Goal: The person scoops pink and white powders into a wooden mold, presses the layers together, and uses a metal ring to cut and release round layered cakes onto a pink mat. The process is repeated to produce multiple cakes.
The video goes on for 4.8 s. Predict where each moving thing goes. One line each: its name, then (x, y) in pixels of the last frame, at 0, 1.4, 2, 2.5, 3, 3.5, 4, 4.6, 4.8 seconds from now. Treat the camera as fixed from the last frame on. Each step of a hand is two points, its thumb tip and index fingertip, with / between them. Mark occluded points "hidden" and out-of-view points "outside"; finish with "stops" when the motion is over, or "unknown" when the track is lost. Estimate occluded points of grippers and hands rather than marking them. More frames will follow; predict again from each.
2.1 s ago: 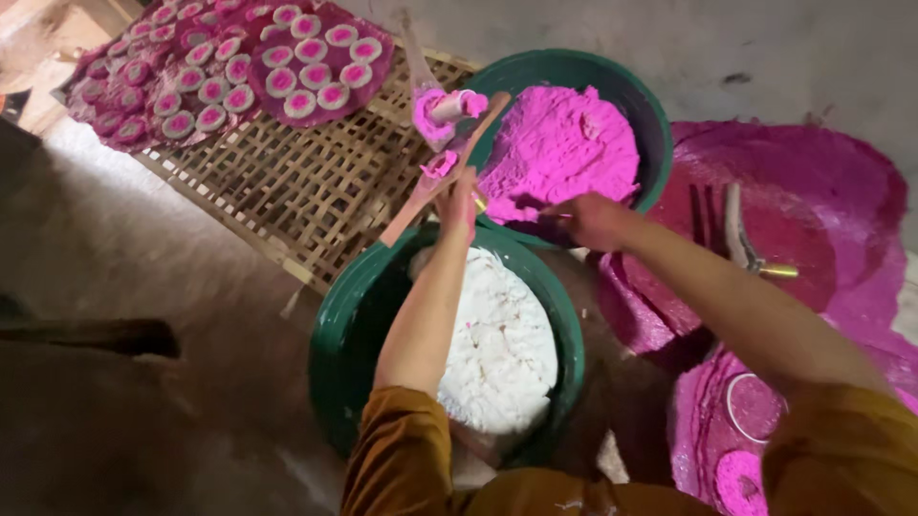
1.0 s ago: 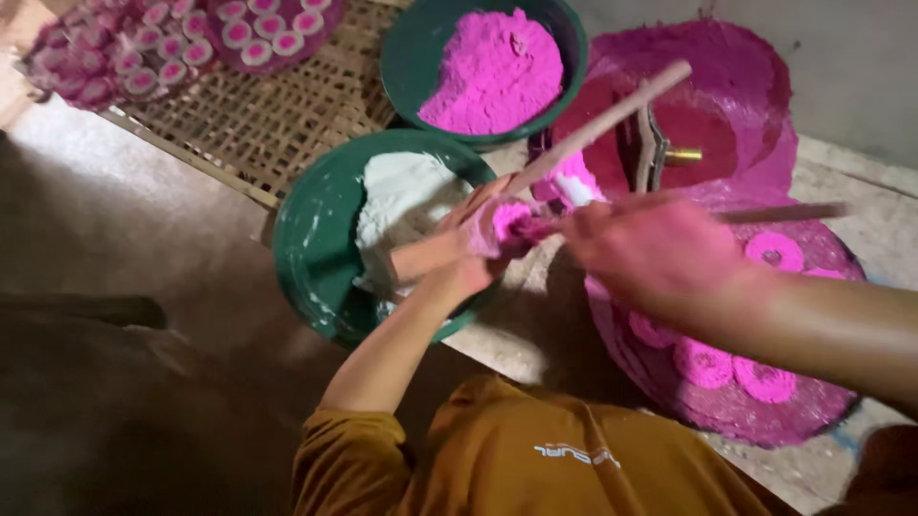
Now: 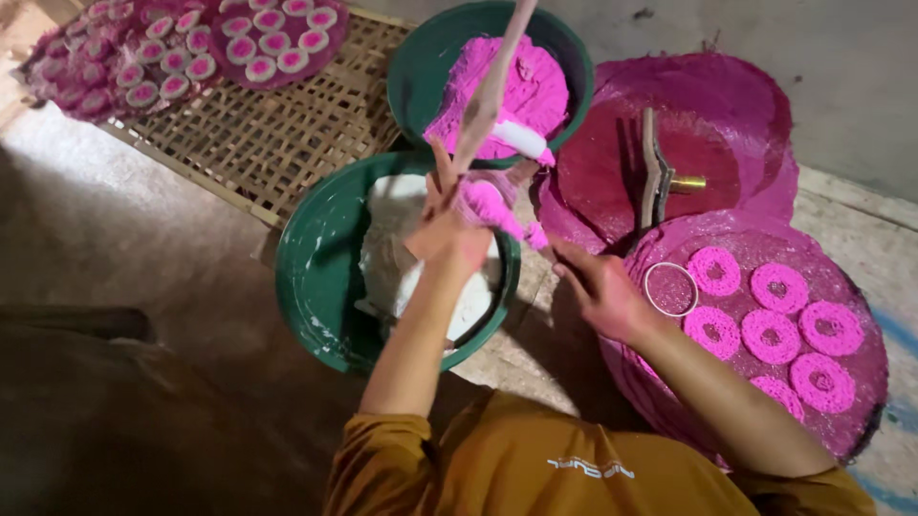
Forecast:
wooden dough press with pink-stained plunger: (476, 201) (591, 323) (736, 421) (879, 394) (795, 372) (760, 300) (701, 291) (711, 285) (700, 291)
wooden-handled spatula with pink dough: (552, 251) (563, 151) stops
round pink mat with pink dough rings: (749, 333) (749, 333) (749, 333) (727, 358) (742, 356) (729, 347) stops
left hand: (493, 192)/(456, 148) (596, 368)/(609, 332) (739, 464)/(751, 432) (624, 285)/(621, 263) (634, 306)/(623, 267) (654, 208)/(673, 209) (601, 216)/(620, 223) (618, 199)/(634, 212) (611, 207)/(628, 219)
right hand: (560, 268)/(550, 234) (762, 263)/(787, 164) (787, 482)/(809, 398) (865, 486)/(834, 424) (853, 449)/(782, 417) (815, 333)/(774, 378) (746, 314)/(727, 370) (744, 312)/(734, 342) (734, 325)/(732, 362)

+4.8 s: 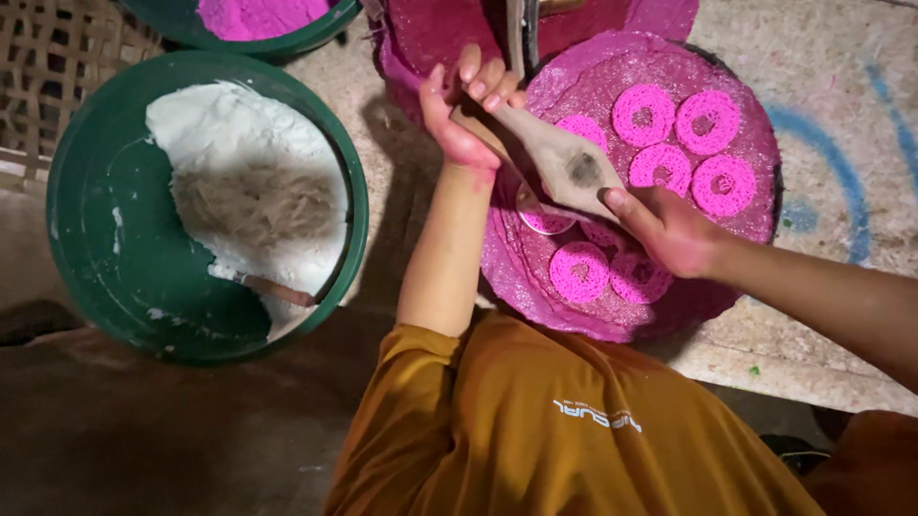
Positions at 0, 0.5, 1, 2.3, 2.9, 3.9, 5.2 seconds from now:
wooden dough press with pink-stained plunger: (569, 168) (774, 194) (787, 44) outside stops
wooden dough press with white plunger: (522, 20) (522, 20) (522, 20) (566, 70) (605, 167) (671, 143) outside
thin metal ring: (545, 206) (543, 208) (463, 193) (410, 220) stops
left hand: (439, 71)/(466, 85) (553, 236)/(539, 153) (488, 234)/(435, 159) (454, 138)/(430, 66) (519, 65)/(526, 101) (557, 216)/(532, 150) outside/(219, 460)
right hand: (612, 197)/(619, 229) (833, 255)/(758, 269) (764, 115)/(771, 125) (620, 142)/(610, 155) (645, 191)/(644, 201) (703, 184)/(685, 206) outside/(343, 463)

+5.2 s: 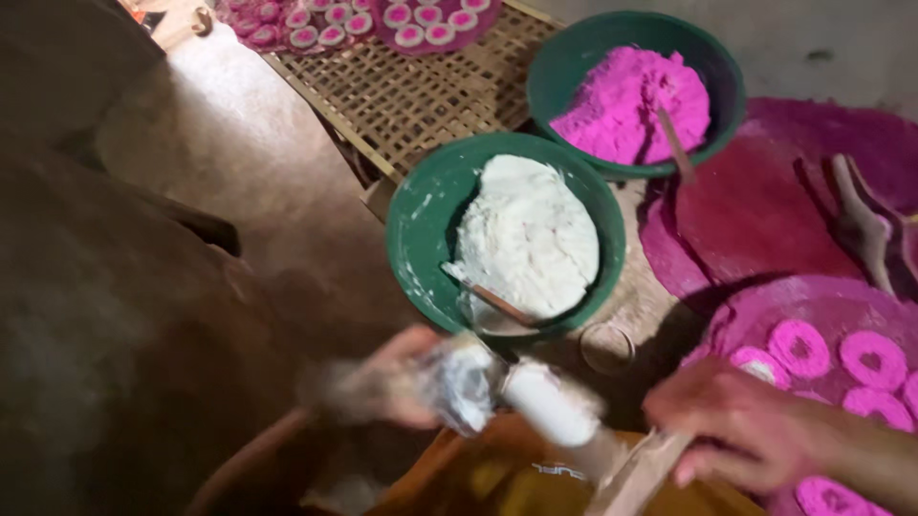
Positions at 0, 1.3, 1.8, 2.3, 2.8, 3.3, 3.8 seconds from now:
wooden dough press with white plunger: (480, 390) (404, 222) (405, 219) (438, 215) (490, 232) (453, 192) (452, 188)
wooden-handled spatula with white dough: (495, 301) hidden (487, 257) (540, 223) (564, 225) (515, 238) (524, 232)
left hand: (487, 402)/(510, 387) (429, 205)/(401, 185) (430, 208)/(397, 183) (465, 210)/(434, 169) (506, 244)/(507, 209) (475, 196)/(454, 154) (478, 195)/(456, 150)
right hand: (672, 471)/(670, 434) (471, 228)/(471, 230) (498, 262)/(495, 262) (580, 235)/(552, 227) (548, 243)/(524, 221) (532, 259)/(518, 224) (542, 247)/(530, 227)

